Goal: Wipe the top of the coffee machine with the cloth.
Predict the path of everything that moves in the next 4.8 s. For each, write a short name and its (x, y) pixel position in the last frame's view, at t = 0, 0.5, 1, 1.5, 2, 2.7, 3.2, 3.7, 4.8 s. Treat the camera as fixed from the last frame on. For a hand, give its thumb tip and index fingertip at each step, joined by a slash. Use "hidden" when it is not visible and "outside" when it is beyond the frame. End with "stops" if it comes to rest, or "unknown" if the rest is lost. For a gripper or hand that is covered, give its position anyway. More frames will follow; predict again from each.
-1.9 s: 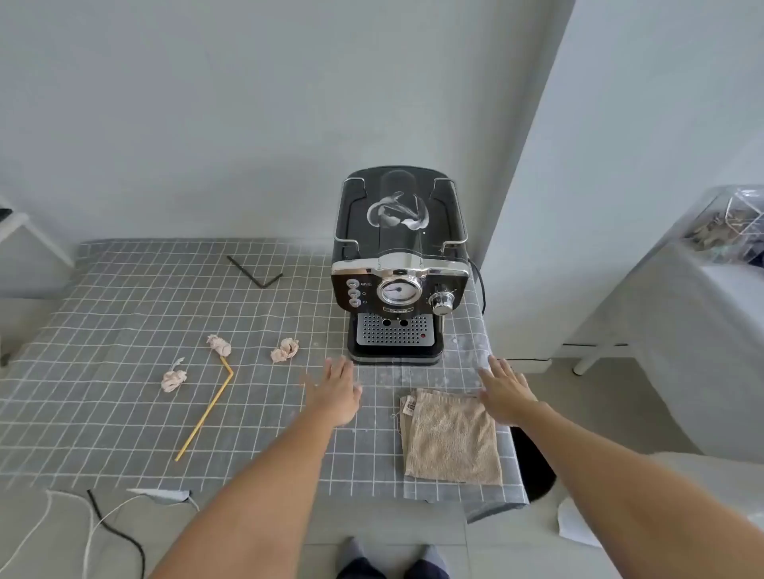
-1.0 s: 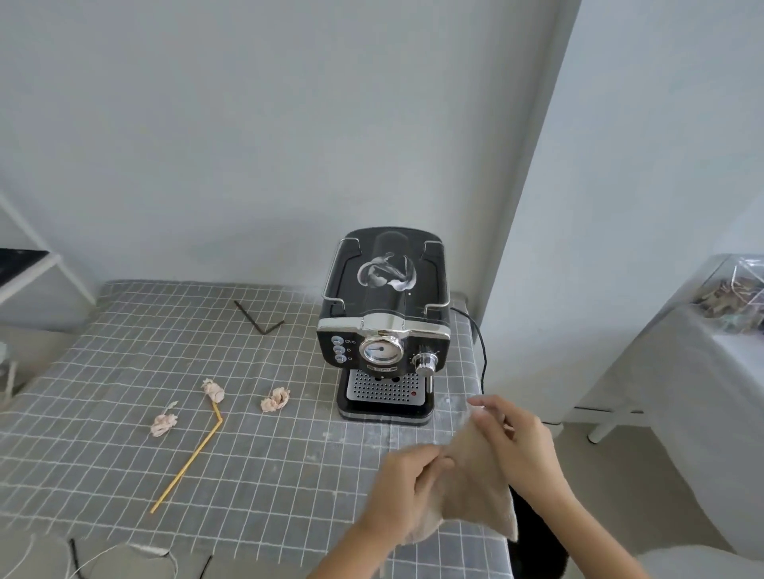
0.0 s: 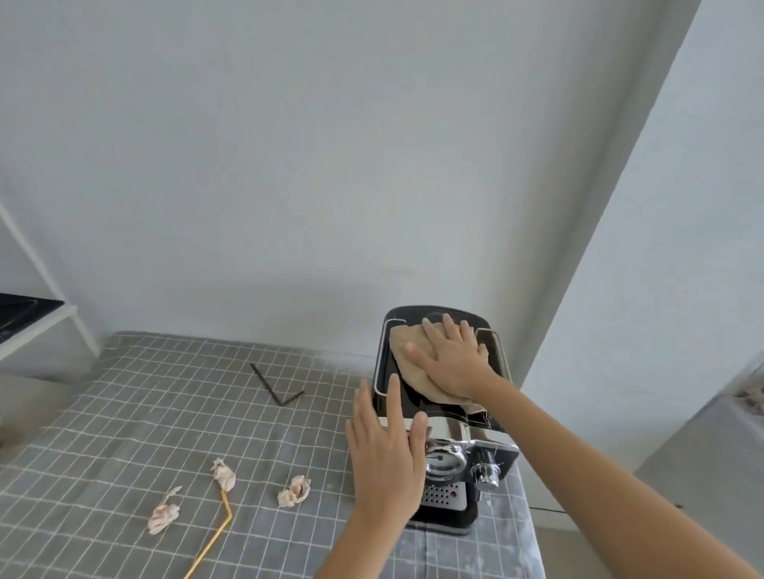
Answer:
beige cloth: (432, 364) (428, 372) (456, 361) (444, 350) (437, 345) (486, 347) (452, 375) (447, 346) (443, 363)
left hand: (420, 413)/(395, 378) (434, 459)/(402, 414) (435, 460)/(402, 418) (440, 461)/(402, 418) (439, 461)/(403, 416) (439, 466)/(404, 415) stops
right hand: (408, 347)/(421, 321) (415, 363)/(405, 341) (443, 349)/(422, 331) (414, 343)/(412, 325) (416, 346)/(410, 329) (496, 295)/(487, 299) (428, 372)/(428, 343) (439, 320)/(440, 316) (429, 352)/(418, 366)

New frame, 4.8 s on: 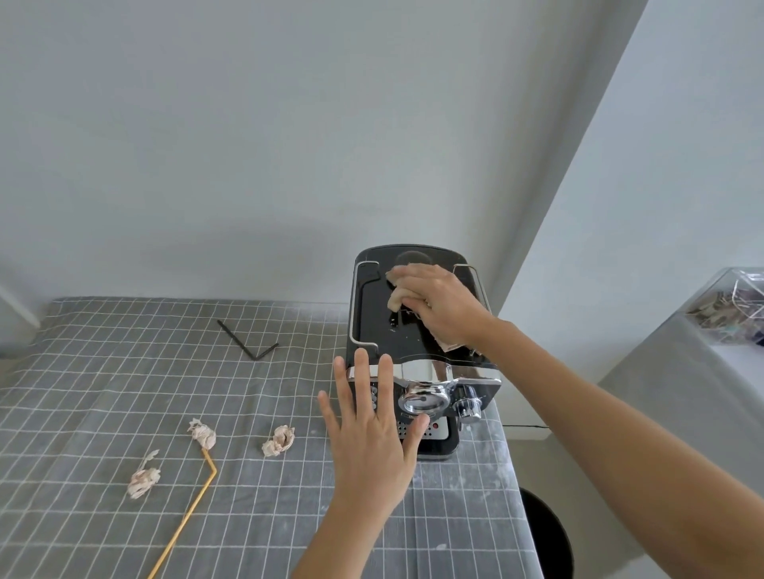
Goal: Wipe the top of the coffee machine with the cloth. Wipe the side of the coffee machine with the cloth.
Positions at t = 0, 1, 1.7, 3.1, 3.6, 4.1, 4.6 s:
beige cloth: (420, 304) (451, 274) (428, 299) (429, 282) (438, 318) (482, 420) outside
left hand: (423, 409)/(383, 358) (422, 410)/(383, 361) (422, 411)/(383, 361) (425, 418)/(377, 358) (415, 439)/(377, 357) (501, 521)/(435, 402) (395, 547)/(405, 550)
right hand: (405, 294)/(395, 310) (448, 229)/(436, 251) (395, 256)/(405, 244) (396, 287)/(412, 266) (431, 335)/(435, 331) (491, 379)/(490, 397) (470, 524)/(472, 506)

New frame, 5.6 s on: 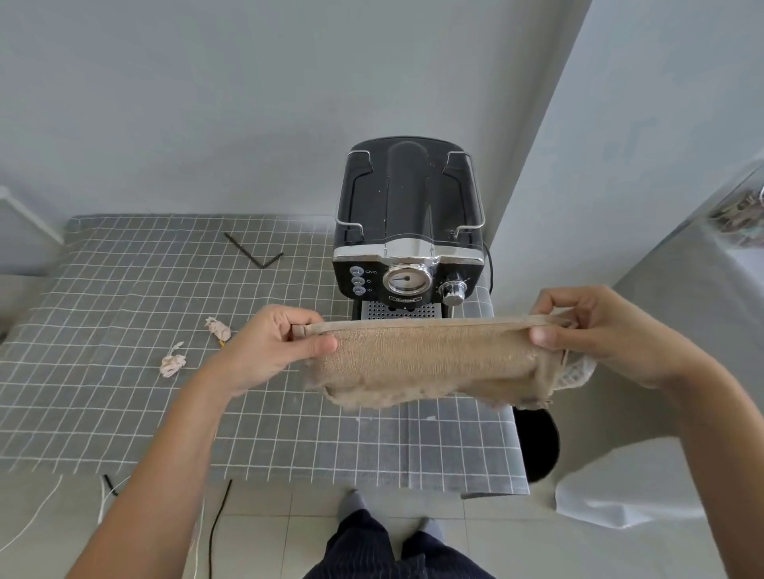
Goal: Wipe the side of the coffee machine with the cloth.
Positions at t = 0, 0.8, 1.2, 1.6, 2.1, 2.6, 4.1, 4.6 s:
beige cloth: (436, 361) (406, 416) (421, 433) (429, 326) (473, 142) (424, 168) (386, 201) (412, 198)
left hand: (342, 343)/(331, 354) (389, 424)/(385, 414) (388, 419)/(388, 420) (435, 293)/(436, 291) (389, 263)/(347, 226) (391, 283)/(345, 250) (402, 291)/(343, 253) (398, 280)/(346, 256)
right hand: (529, 336)/(540, 341) (435, 430)/(431, 410) (450, 410)/(454, 423) (437, 347)/(441, 321) (457, 124)/(480, 80) (369, 161)/(380, 175) (375, 192)/(366, 200) (384, 182)/(371, 190)

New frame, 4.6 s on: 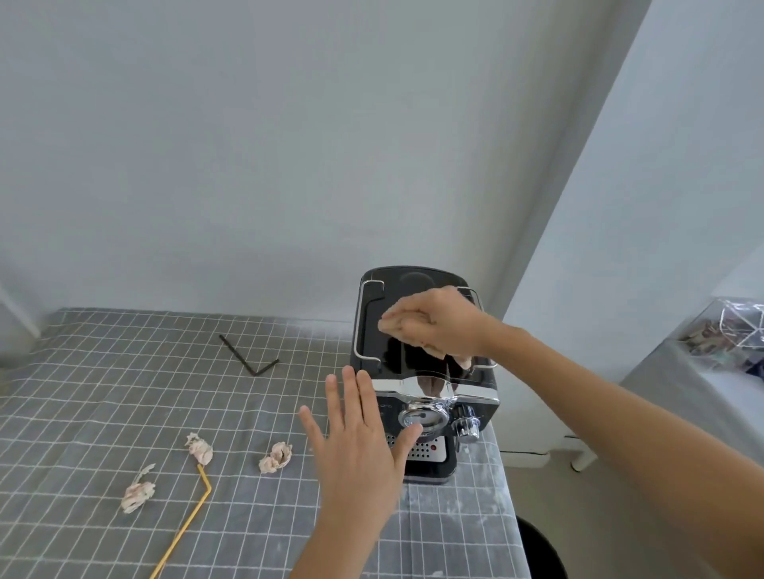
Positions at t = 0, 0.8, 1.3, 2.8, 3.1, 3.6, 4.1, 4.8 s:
beige cloth: (430, 337) (493, 358) (479, 376) (474, 372) (543, 482) (518, 420) (514, 416) (511, 336)
left hand: (416, 419)/(359, 386) (422, 425)/(357, 384) (434, 442)/(357, 380) (435, 443)/(358, 373) (435, 445)/(357, 370) (433, 447)/(359, 368) (432, 446)/(358, 371) (430, 442)/(359, 367)
right hand: (404, 321)/(390, 325) (452, 340)/(445, 343) (473, 406)/(455, 362) (439, 365)/(440, 348) (533, 443)/(520, 396) (514, 402)/(496, 369) (505, 413)/(496, 371) (526, 339)/(499, 311)

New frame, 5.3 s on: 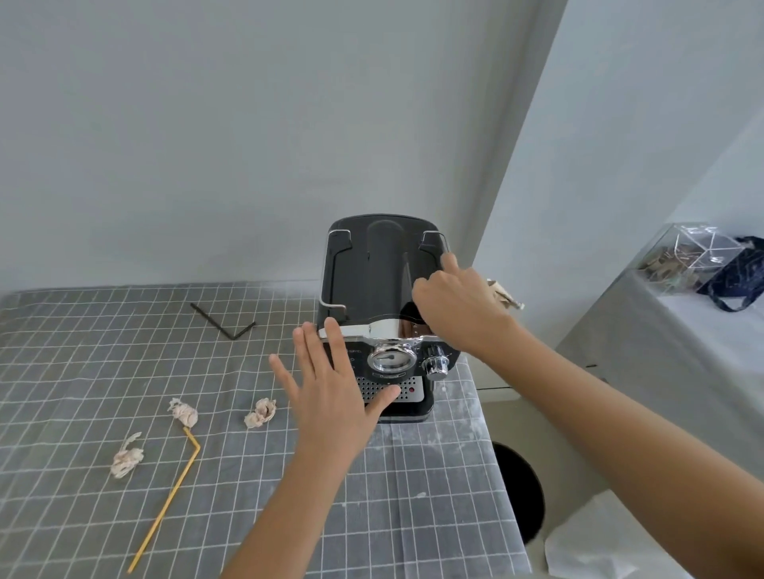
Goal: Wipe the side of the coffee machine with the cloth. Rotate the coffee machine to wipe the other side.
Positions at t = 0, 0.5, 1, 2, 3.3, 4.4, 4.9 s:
beige cloth: (489, 296) (480, 322) (483, 340) (452, 414) (469, 479) stops
left hand: (400, 379)/(327, 318) (404, 382)/(332, 319) (399, 380)/(327, 323) (391, 371)/(324, 315) (330, 262)/(329, 259) (374, 221)/(375, 228) (385, 234)/(387, 226)
right hand: (439, 289)/(433, 300) (438, 327)/(432, 333) (502, 347)/(478, 322) (452, 426)/(440, 397) (455, 266)/(453, 277) (368, 305)/(358, 311) (376, 359)/(361, 361)

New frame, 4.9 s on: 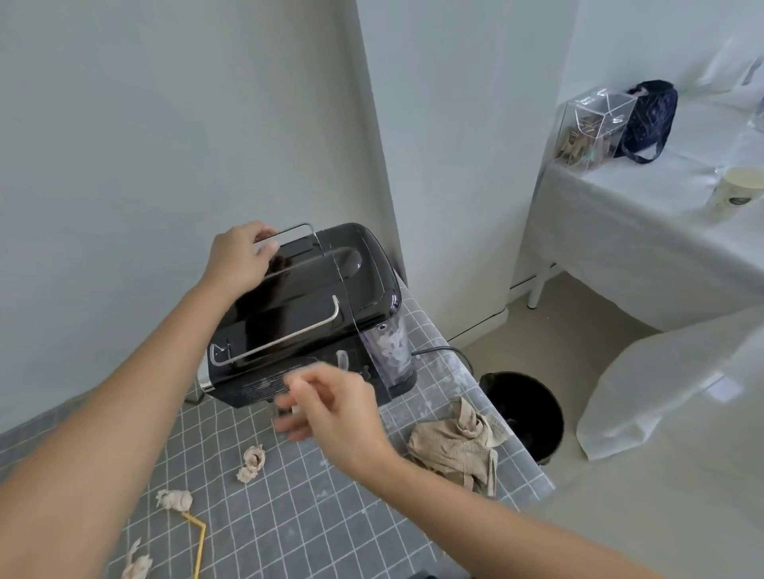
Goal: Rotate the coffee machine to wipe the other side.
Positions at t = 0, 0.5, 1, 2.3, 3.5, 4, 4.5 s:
beige cloth: (457, 445) (457, 440) (431, 369) (415, 349) (429, 390) (391, 312) (401, 369)
black and chrome coffee machine: (310, 322) (334, 320) stops
left hand: (273, 245)/(274, 235) (341, 335)/(358, 302) (348, 333)/(360, 303) (354, 331)/(365, 303) (339, 327)/(363, 297) stops
right hand: (300, 383)/(288, 392) (437, 478)/(420, 437) (454, 349)/(443, 341) (435, 322)/(408, 318) (450, 378)/(446, 365) (407, 303)/(405, 279) (419, 359)/(417, 346)

